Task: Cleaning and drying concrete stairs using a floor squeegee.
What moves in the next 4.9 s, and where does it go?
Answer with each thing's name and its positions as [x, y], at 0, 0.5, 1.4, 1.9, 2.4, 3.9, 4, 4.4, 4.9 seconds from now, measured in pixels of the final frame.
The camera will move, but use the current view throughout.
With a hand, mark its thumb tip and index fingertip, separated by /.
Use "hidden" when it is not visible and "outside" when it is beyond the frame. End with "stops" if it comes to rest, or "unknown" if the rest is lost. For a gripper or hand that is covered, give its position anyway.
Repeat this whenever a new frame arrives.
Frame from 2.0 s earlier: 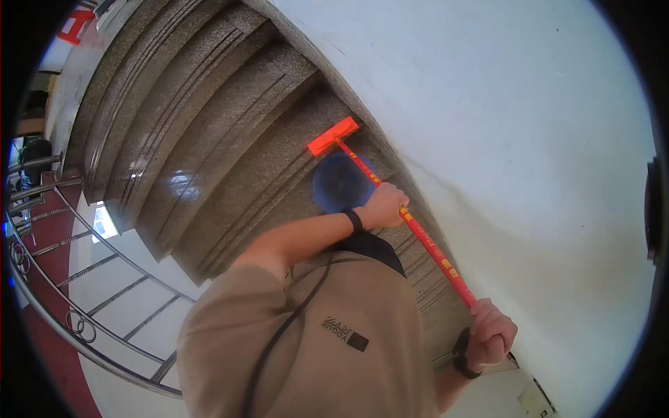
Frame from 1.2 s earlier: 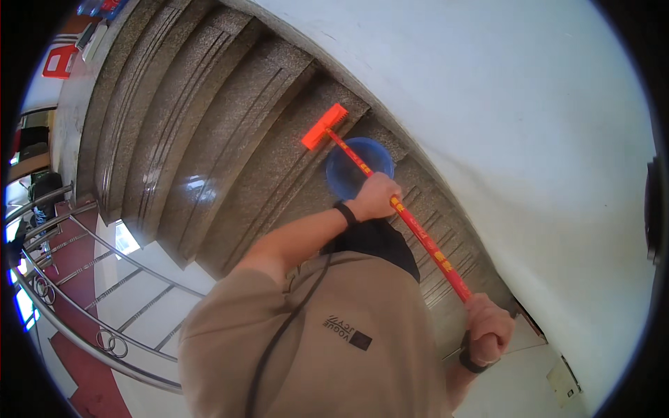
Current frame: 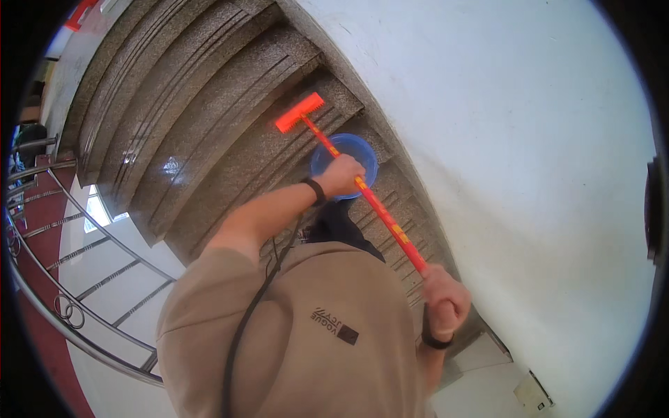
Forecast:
orange-red long-handled floor squeegee brush: [333, 152] [333, 168] [322, 196] [299, 190] [291, 198] [293, 220] [291, 217] [301, 236] [300, 239]
left hand: [359, 185]/[356, 183] [353, 197]/[349, 196] [343, 216]/[338, 212] [332, 206]/[327, 203] [332, 208]/[326, 210] [330, 237]/[327, 236] [328, 233]/[324, 232] [335, 248]/[331, 249] [332, 247]/[328, 247]
right hand: [439, 302]/[434, 305] [414, 320]/[411, 325] [388, 347]/[383, 348] [374, 334]/[371, 335] [380, 342]/[376, 344] [377, 362]/[373, 365] [374, 358]/[371, 361] [382, 378]/[380, 382] [379, 379]/[376, 382]

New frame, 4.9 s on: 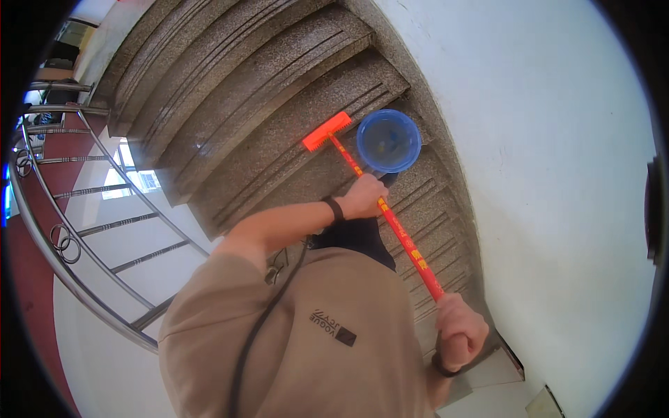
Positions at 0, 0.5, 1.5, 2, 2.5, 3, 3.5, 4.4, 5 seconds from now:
orange-red long-handled floor squeegee brush: [358, 170] [349, 164] [344, 171] [315, 144] [300, 128] [295, 131] [304, 150] [297, 155] [317, 177]
left hand: [380, 203]/[376, 202] [365, 193]/[364, 192] [361, 202]/[354, 201] [344, 180]/[340, 178] [336, 163]/[332, 160] [338, 168]/[333, 164] [348, 188]/[343, 183] [342, 191]/[338, 187] [356, 217]/[353, 213]
right hand: [449, 330]/[445, 336] [426, 318]/[422, 324] [425, 352]/[410, 350] [393, 298]/[381, 305] [377, 265]/[368, 270] [372, 273]/[365, 278] [393, 310]/[382, 314] [381, 318]/[373, 323] [416, 356]/[406, 364]

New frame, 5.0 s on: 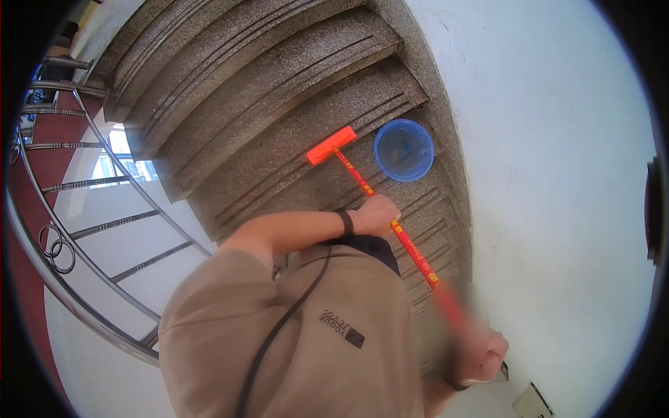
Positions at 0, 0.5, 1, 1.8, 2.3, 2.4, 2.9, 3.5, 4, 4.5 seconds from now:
orange-red long-handled floor squeegee brush: [368, 190] [359, 180] [356, 176] [337, 167] [351, 187] [339, 175] [342, 192] [322, 182] [310, 179] [322, 211]
left hand: [387, 227]/[384, 223] [375, 215]/[371, 210] [369, 213]/[367, 209] [352, 204]/[351, 200] [371, 224]/[368, 222] [357, 212]/[354, 210] [362, 227]/[357, 225] [339, 216]/[335, 213] [328, 209]/[322, 207] [342, 234]/[332, 233]
right hand: [482, 349]/[472, 358] [459, 343]/[451, 346] [451, 338]/[443, 342] [434, 322]/[428, 325] [462, 348]/[452, 352] [445, 330]/[436, 336] [443, 360]/[438, 364] [413, 341]/[407, 346] [394, 335]/[388, 338] [395, 373]/[391, 374]

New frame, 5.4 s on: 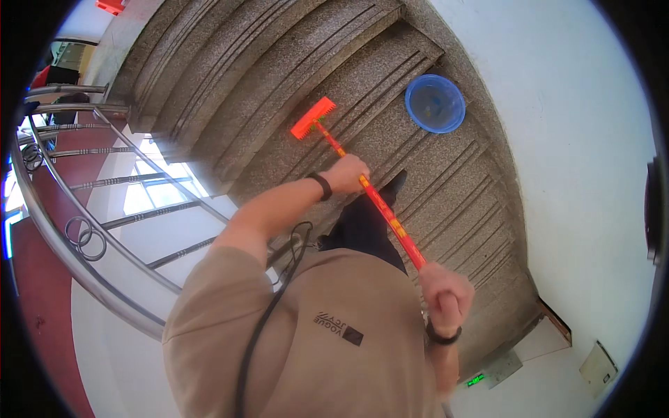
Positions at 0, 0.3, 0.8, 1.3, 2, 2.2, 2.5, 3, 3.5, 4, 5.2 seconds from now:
orange-red long-handled floor squeegee brush: [341, 153] [337, 154] [321, 152] [342, 181] [356, 189] [350, 175] [363, 181] [364, 166] [372, 178] [366, 192] [331, 160]
left hand: [363, 182]/[359, 181] [360, 181]/[355, 179] [348, 178]/[343, 175] [373, 208]/[369, 206] [379, 217]/[372, 216] [369, 207]/[365, 205] [378, 212]/[373, 209] [374, 197]/[372, 193] [385, 209]/[376, 206] [376, 220]/[370, 218] [355, 195]/[351, 191]
right hand: [439, 291]/[432, 297] [436, 287]/[428, 295] [422, 276]/[414, 285] [451, 331]/[442, 338] [449, 354]/[441, 360] [432, 337]/[424, 340] [448, 345]/[440, 347] [436, 321]/[428, 327] [441, 344]/[431, 349] [434, 361]/[426, 365] [416, 312]/[411, 318]

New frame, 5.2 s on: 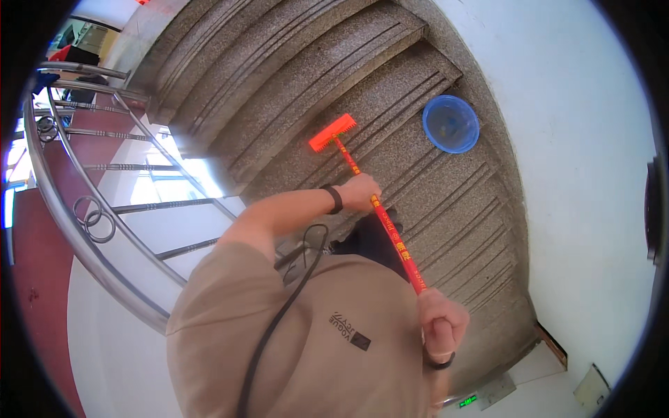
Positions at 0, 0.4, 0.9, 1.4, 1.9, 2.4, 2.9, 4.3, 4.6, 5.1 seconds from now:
orange-red long-handled floor squeegee brush: [355, 169] [356, 174] [352, 169] [331, 145] [323, 149] [335, 178] [345, 209] [329, 225] [308, 210] [312, 221]
left hand: [372, 206]/[368, 202] [381, 209]/[380, 207] [385, 210]/[382, 207] [365, 185]/[361, 183] [358, 184]/[354, 182] [373, 206]/[369, 204] [384, 228]/[375, 228] [366, 238]/[362, 235] [346, 227]/[342, 223] [351, 240]/[347, 238]
right hand: [433, 317]/[427, 323] [458, 318]/[449, 324] [463, 324]/[452, 333] [431, 272]/[423, 282] [418, 273]/[411, 285] [438, 309]/[430, 319] [446, 354]/[437, 360] [418, 357]/[413, 364] [389, 338]/[384, 344] [389, 362]/[385, 366]

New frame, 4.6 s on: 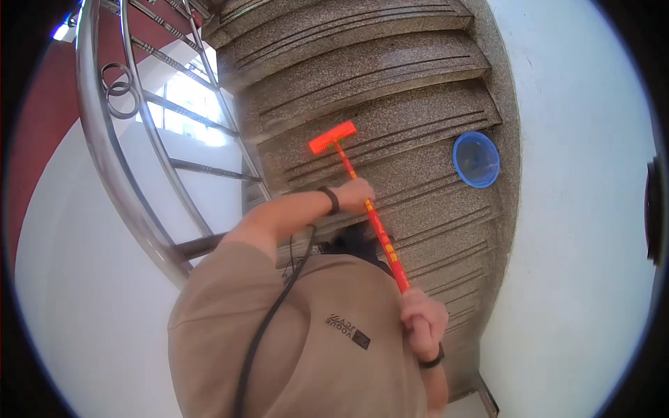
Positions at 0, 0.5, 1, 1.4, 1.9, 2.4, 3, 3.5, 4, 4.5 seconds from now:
orange-red long-handled floor squeegee brush: [352, 175] [352, 186] [333, 159] [336, 182] [337, 188] [317, 174] [313, 184] [330, 199] [317, 192] [289, 182]
left hand: [366, 209]/[363, 204] [367, 223]/[363, 220] [347, 195]/[343, 192] [355, 220]/[351, 218] [359, 227]/[356, 223] [340, 211]/[333, 207] [339, 220]/[334, 216] [359, 232]/[356, 230] [351, 224]/[348, 222] [326, 214]/[324, 211]
right hand: [415, 314]/[409, 319] [416, 336]/[409, 341] [387, 295]/[383, 300] [402, 329]/[396, 334] [421, 334]/[413, 339] [394, 306]/[389, 311] [394, 311]/[391, 318] [440, 324]/[434, 331] [432, 302]/[428, 311] [392, 281]/[389, 287]

